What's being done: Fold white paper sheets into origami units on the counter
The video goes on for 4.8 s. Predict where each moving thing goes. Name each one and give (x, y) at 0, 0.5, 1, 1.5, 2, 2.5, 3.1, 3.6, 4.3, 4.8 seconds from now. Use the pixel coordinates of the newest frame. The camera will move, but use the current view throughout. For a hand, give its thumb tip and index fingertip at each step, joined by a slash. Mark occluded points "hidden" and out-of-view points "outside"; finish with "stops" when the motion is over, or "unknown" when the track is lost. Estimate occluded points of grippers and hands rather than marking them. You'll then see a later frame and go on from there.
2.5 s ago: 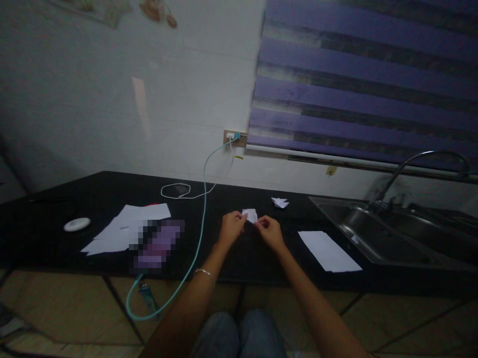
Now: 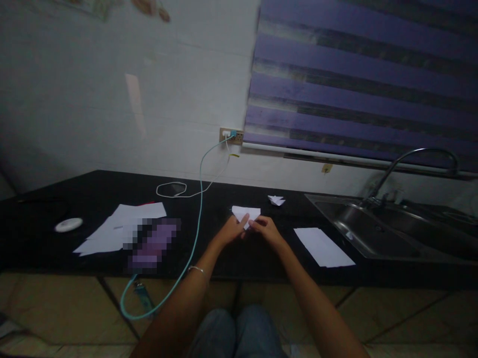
right hand: (251, 222)/(251, 227) (256, 216)/(254, 207) (252, 219)/(248, 212) (253, 221)/(253, 221) (253, 221)/(254, 220) (252, 220)/(252, 216) (253, 221)/(248, 217) (255, 226)/(251, 211) (253, 218)/(254, 215) (250, 220)/(249, 223)

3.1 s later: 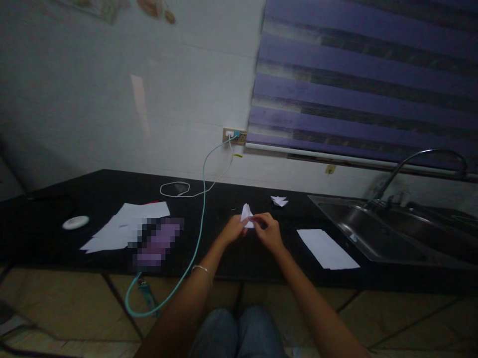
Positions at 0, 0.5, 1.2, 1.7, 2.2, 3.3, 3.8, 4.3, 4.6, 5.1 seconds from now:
left hand: (252, 217)/(248, 230) (250, 214)/(248, 226) (253, 218)/(250, 226) (253, 218)/(251, 226) (252, 217)/(250, 222) (244, 207)/(244, 215) (242, 206)/(242, 214) (242, 205)/(244, 209) (243, 206)/(244, 210) (248, 210)/(250, 214)
right hand: (256, 222)/(251, 218) (257, 227)/(253, 212) (256, 219)/(256, 215) (253, 221)/(251, 224) (252, 222)/(251, 224) (251, 223)/(250, 227) (253, 222)/(252, 222) (261, 215)/(260, 214) (260, 214)/(258, 213) (260, 215)/(257, 218)

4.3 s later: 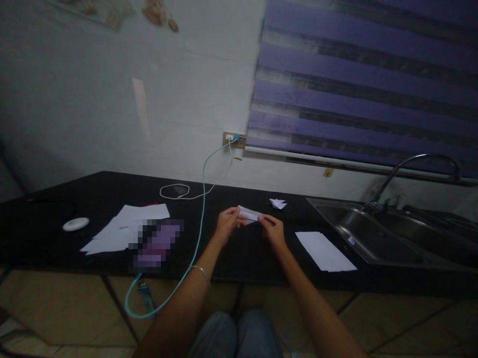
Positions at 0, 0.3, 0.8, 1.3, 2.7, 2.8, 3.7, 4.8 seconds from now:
left hand: (242, 207)/(243, 211) (242, 208)/(243, 212) (247, 212)/(249, 216) (247, 214)/(244, 218) (246, 210)/(246, 223) (246, 210)/(245, 223) (244, 210)/(248, 231) (249, 216)/(244, 228)
right hand: (260, 217)/(259, 216) (259, 216)/(257, 215) (259, 217)/(256, 220) (259, 217)/(258, 220) (254, 221)/(259, 221) (254, 221)/(259, 221) (254, 222)/(258, 222) (252, 223)/(252, 229)

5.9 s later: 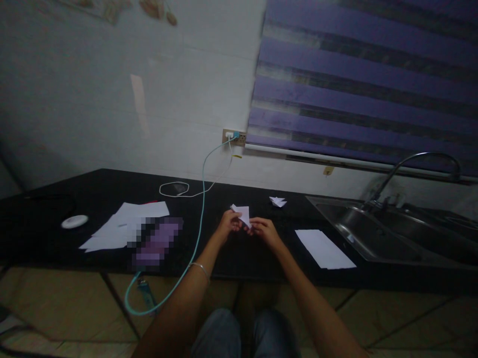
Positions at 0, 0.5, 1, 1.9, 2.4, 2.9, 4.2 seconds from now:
folded white origami paper: (243, 215) (243, 214) (245, 213) (243, 210) (247, 210) (245, 215) (249, 232)
left hand: (243, 213)/(242, 216) (244, 217)/(244, 214) (249, 218)/(247, 218) (250, 216)/(245, 225) (250, 215)/(247, 221) (246, 210)/(246, 214) (252, 223)/(256, 228)

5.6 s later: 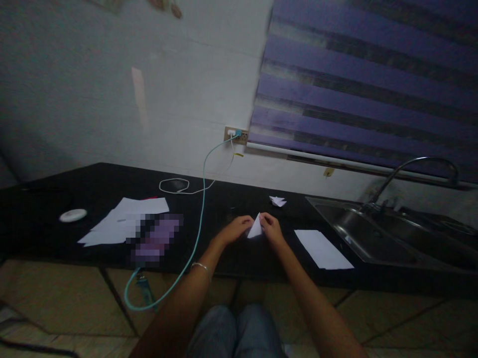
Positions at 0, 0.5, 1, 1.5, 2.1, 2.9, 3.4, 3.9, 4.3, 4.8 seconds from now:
folded white origami paper: (255, 228) (257, 228) (256, 227) (249, 223) (250, 224) (253, 219) (253, 220) (249, 219) stops
left hand: (256, 222)/(254, 229) (257, 224)/(258, 228) (255, 223)/(259, 224) (250, 226)/(255, 219) (248, 220)/(251, 215) (253, 221)/(254, 217) (255, 221)/(257, 224) (254, 219)/(253, 220) stops
right hand: (259, 216)/(258, 221) (260, 216)/(258, 219) (261, 215)/(258, 216) (253, 220)/(253, 212) (253, 222)/(254, 214) (261, 221)/(255, 213) (258, 220)/(257, 207) (254, 218)/(253, 219) stops

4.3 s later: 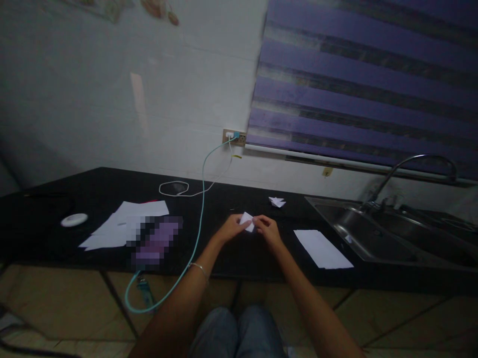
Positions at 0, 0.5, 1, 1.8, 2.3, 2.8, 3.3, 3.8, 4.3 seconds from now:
folded white origami paper: (247, 222) (247, 220) (247, 220) (247, 222) (249, 219) (250, 222) (254, 229) (253, 230) (251, 222)
left hand: (253, 222)/(252, 225) (250, 220)/(251, 223) (249, 219)/(251, 221) (251, 223)/(253, 224) (251, 220)/(251, 224) (253, 225)/(253, 231) (253, 226)/(252, 237) (252, 223)/(251, 234) (249, 217)/(249, 227)

